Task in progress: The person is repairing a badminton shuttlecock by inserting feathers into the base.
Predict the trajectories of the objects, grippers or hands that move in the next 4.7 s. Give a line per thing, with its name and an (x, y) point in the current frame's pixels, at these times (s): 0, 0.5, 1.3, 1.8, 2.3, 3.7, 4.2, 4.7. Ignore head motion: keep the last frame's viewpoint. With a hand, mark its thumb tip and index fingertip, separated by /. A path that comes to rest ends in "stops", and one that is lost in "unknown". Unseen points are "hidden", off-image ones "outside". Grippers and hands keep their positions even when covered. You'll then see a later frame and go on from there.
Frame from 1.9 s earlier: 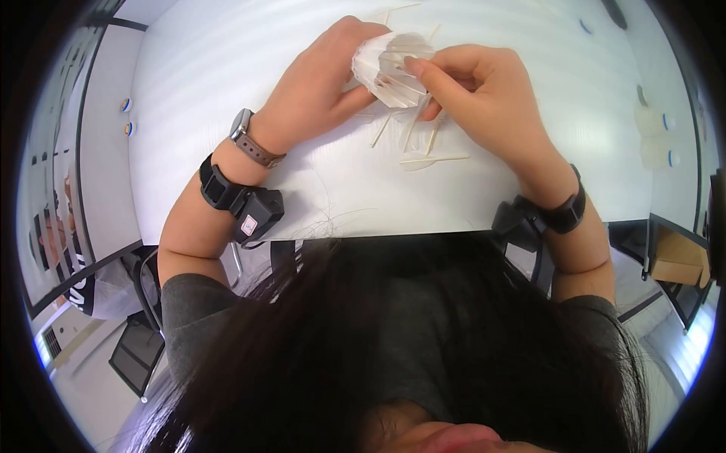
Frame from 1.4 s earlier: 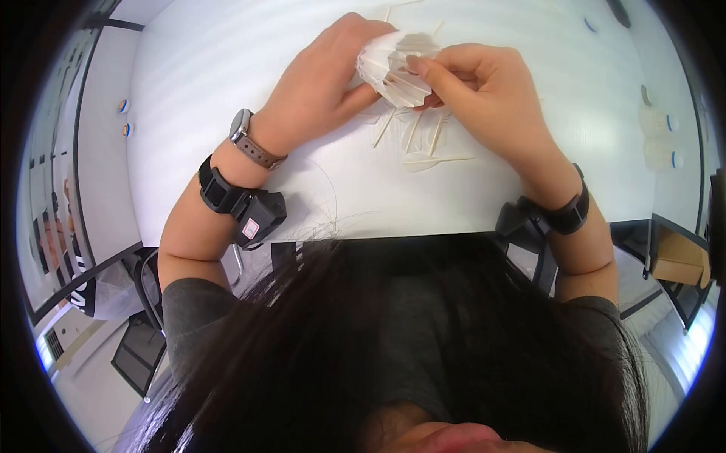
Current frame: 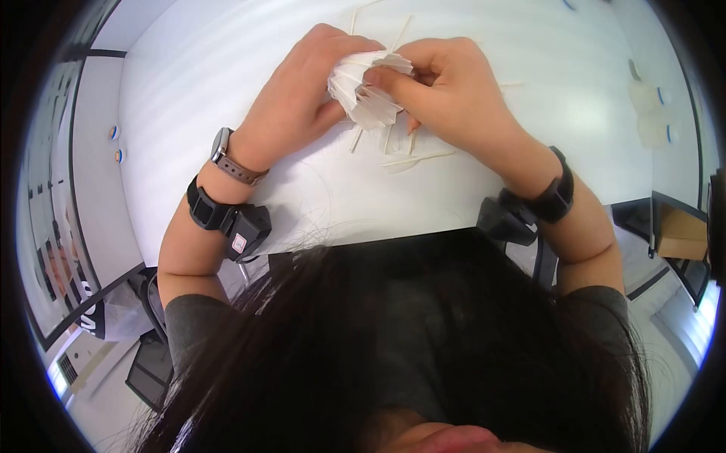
white feather shuttlecock: (368, 87) (356, 74) (351, 44) (365, 60) (361, 49) (369, 69) (364, 56) (361, 52)
left hand: (366, 95)/(380, 46) (355, 89)/(358, 39) (351, 77)/(330, 8) (348, 83)/(361, 23) (354, 81)/(353, 18) (356, 90)/(370, 34) (357, 86)/(358, 24) (362, 92)/(352, 29)
right hand: (373, 75)/(383, 88) (365, 68)/(377, 85) (420, 12)/(389, 42) (379, 67)/(375, 66) (385, 59)/(384, 45) (376, 66)/(376, 72) (403, 48)/(398, 49) (400, 43)/(405, 45)

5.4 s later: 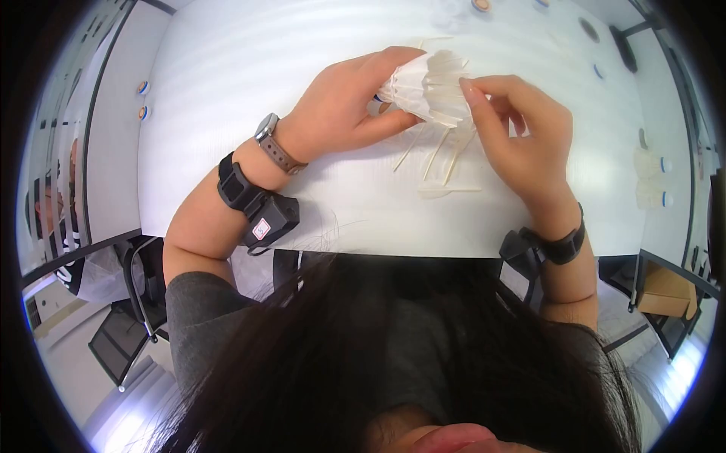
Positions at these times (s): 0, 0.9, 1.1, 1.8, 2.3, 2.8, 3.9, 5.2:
white feather shuttlecock: (427, 88) (423, 87) (422, 83) (422, 83) (423, 83) (423, 84) (424, 83) (364, 21)
left hand: (415, 115)/(424, 59) (413, 102)/(430, 49) (413, 100)/(427, 47) (412, 99)/(425, 46) (412, 103)/(424, 47) (413, 102)/(426, 48) (412, 99)/(426, 48) (374, 44)/(377, 26)
right hand: (469, 92)/(473, 90) (460, 101)/(446, 95) (455, 111)/(446, 90) (465, 108)/(447, 87) (476, 98)/(463, 81) (472, 97)/(460, 86) (468, 90)/(457, 79) (449, 144)/(450, 140)

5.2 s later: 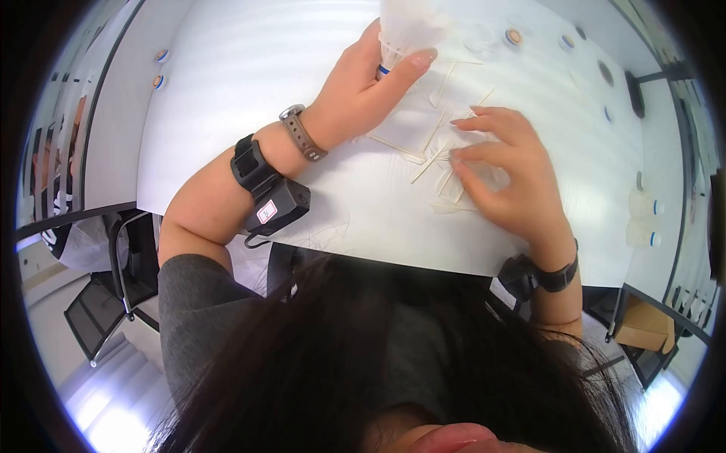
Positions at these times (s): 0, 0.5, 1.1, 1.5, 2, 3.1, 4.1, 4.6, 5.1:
white feather shuttlecock: (406, 32) (427, 51) (422, 44) (424, 49) (432, 57) (418, 100) (420, 84) (416, 79) (405, 54)
single white feather: hidden (478, 183) (478, 183) (478, 183) (499, 158) (469, 128) (460, 130) stops
left hand: (413, 56)/(416, 39) (438, 88)/(430, 57) (443, 79)/(429, 45) (445, 85)/(433, 49) (436, 91)/(436, 52) (434, 139)/(439, 107) (455, 147)/(448, 101) (452, 137)/(444, 107) (459, 101)/(446, 97)
right hand: (467, 164)/(468, 160) (503, 181)/(497, 163) (517, 145)/(520, 143) (554, 146)/(561, 143) (519, 167)/(523, 158) (466, 155)/(475, 151) (455, 169)/(462, 172) (443, 169)/(453, 175) (452, 170)/(461, 179)

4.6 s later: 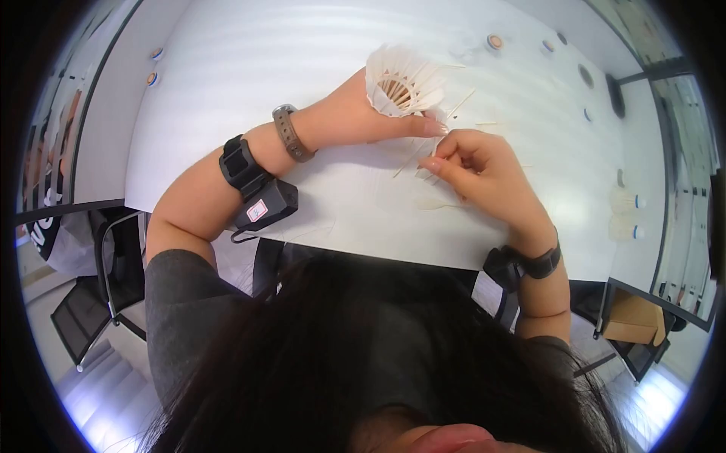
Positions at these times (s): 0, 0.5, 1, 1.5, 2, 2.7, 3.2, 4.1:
white feather shuttlecock: (403, 82) (393, 58) (411, 93) (408, 75) (419, 106) (410, 96) (428, 87) (438, 108)
single white feather: (438, 131) (443, 133) (434, 140) (438, 135) (454, 126) (477, 114) (485, 110) (489, 116)
left hand: (436, 135)/(429, 107) (443, 101)/(431, 99) (443, 151)/(435, 118) (448, 132)/(430, 114) (440, 158)/(442, 119) (436, 132)/(430, 116) (437, 137)/(446, 74) (425, 118)/(452, 80)
right hand: (427, 165)/(437, 172) (436, 166)/(444, 175) (426, 157)/(432, 166) (429, 163)/(437, 170) (426, 151)/(429, 152) (464, 115)/(451, 111) (486, 111)/(480, 107) (482, 118)/(484, 113)

